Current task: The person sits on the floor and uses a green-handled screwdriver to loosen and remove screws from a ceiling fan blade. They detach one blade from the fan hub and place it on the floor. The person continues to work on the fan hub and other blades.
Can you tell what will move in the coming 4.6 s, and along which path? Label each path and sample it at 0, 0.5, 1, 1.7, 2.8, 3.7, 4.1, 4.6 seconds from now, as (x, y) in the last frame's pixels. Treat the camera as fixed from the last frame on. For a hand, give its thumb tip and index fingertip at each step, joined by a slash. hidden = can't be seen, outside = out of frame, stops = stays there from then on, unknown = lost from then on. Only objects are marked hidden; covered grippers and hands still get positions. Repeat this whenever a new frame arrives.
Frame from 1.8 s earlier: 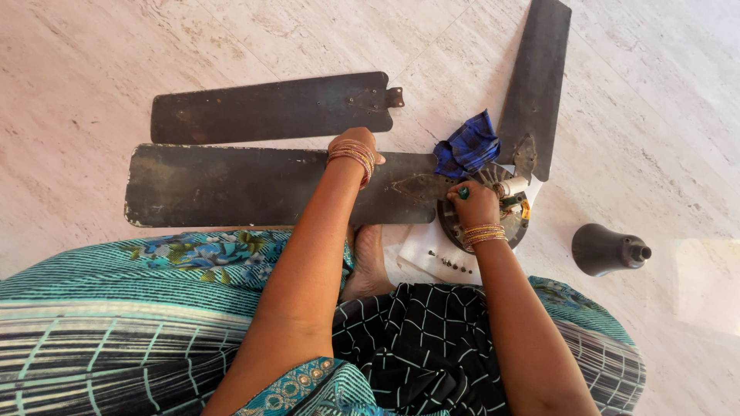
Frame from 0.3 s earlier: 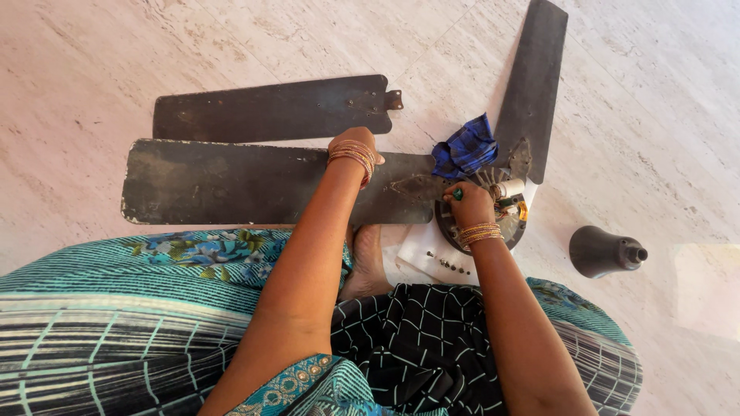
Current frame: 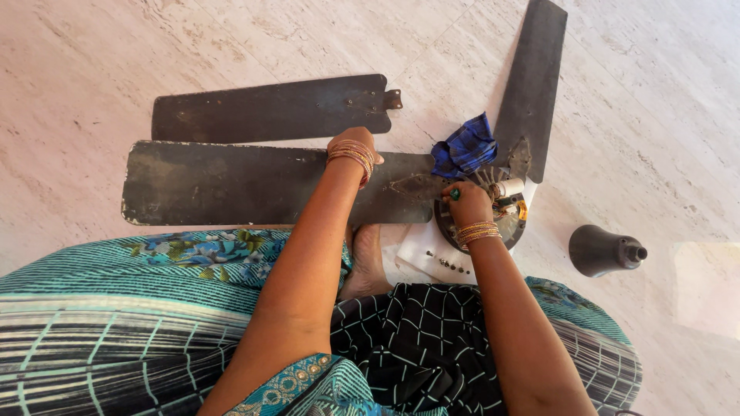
green-handled screwdriver: (454, 194) (454, 193) (459, 193) (457, 193) (460, 194) (472, 229) (453, 261) (461, 252)
right hand: (448, 197)/(446, 193) (445, 195)/(445, 190) (444, 192)/(454, 192) (444, 197)/(446, 188) (452, 200)/(453, 190) (462, 233)/(464, 230) (451, 263)/(455, 258) (457, 255)/(459, 252)

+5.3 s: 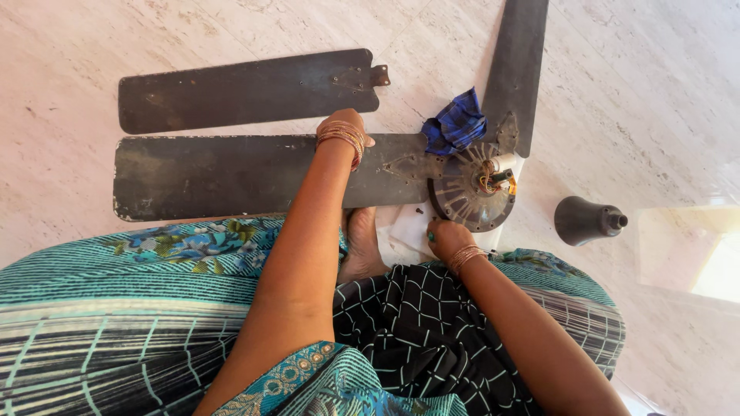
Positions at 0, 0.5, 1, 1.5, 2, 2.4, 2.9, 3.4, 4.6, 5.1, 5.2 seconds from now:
green-handled screwdriver: (431, 236) (451, 201) (454, 177) (454, 179) (449, 182) (448, 182) (448, 181) (449, 179) (455, 180) stops
dark fan blade with chipped edges: (274, 174) (274, 175) (274, 173) (273, 172) (274, 170) (274, 169) (273, 169) (275, 170) (278, 169) (279, 160) (280, 157)
right hand: (432, 241)/(432, 235) (434, 200)/(438, 192) (446, 175)/(447, 169) (445, 175)/(446, 171) (445, 177)/(442, 171) (441, 177)/(440, 171) (440, 176)/(442, 172) (441, 176)/(445, 172) (446, 175)/(447, 170) stops

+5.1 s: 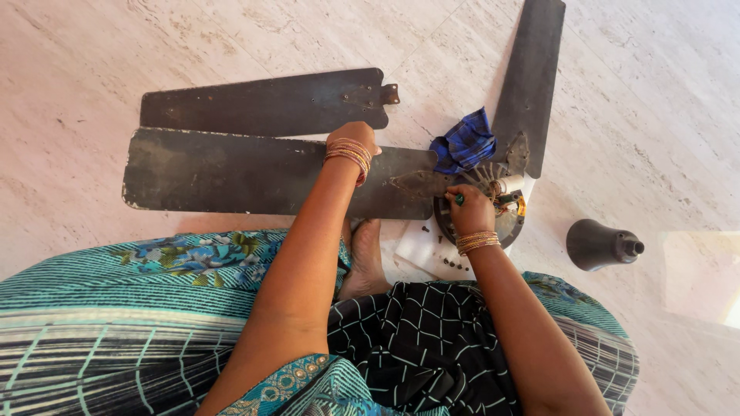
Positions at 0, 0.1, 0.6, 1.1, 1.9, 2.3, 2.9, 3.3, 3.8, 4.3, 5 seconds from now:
dark fan blade with chipped edges: (283, 177) (284, 174) (307, 137) (306, 141) (316, 140) stops
left hand: (377, 151)/(366, 146) (378, 149)/(366, 145) (388, 136)/(379, 131) (423, 184)/(424, 156) (438, 186)/(444, 185) (441, 186)/(444, 187) stops
right hand: (449, 194)/(452, 191) (450, 194)/(453, 191) (448, 195)/(452, 192) (447, 194)/(451, 191) (451, 195)/(455, 190) (448, 195)/(454, 193) (450, 195)/(453, 193) (451, 197)/(454, 194) (451, 198)/(451, 194) (450, 202)/(449, 194) (446, 209)/(447, 193)

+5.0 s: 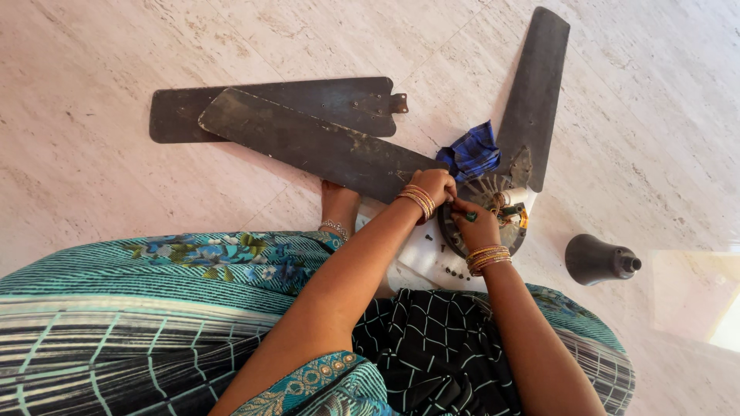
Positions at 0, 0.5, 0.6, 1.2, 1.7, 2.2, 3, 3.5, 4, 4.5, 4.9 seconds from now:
green-handled screwdriver: (469, 215) (469, 216) (471, 216) (488, 197) (485, 200) (484, 202) (485, 202) (483, 201) (482, 202) (484, 200) (477, 198)
right hand: (454, 217)/(455, 202) (454, 216)/(454, 202) (457, 212)/(463, 200) (502, 181)/(499, 187) (490, 183)/(489, 189) (488, 185)/(489, 190) (487, 185)/(490, 191) (476, 189)/(496, 186) (475, 194)/(492, 174) (479, 192)/(495, 179) (479, 197)/(482, 181)

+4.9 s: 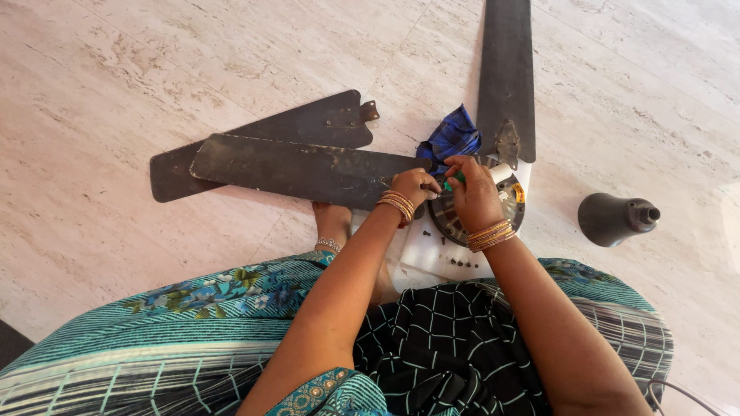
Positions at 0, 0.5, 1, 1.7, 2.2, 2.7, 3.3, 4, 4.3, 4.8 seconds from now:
right hand: (453, 180)/(450, 164) (455, 172)/(457, 154) (453, 177)/(461, 155) (455, 174)/(459, 152) (455, 176)/(460, 154) (449, 174)/(451, 151) (440, 176)/(447, 151) (439, 170)/(445, 148) (447, 174)/(441, 149) (450, 173)/(446, 150)

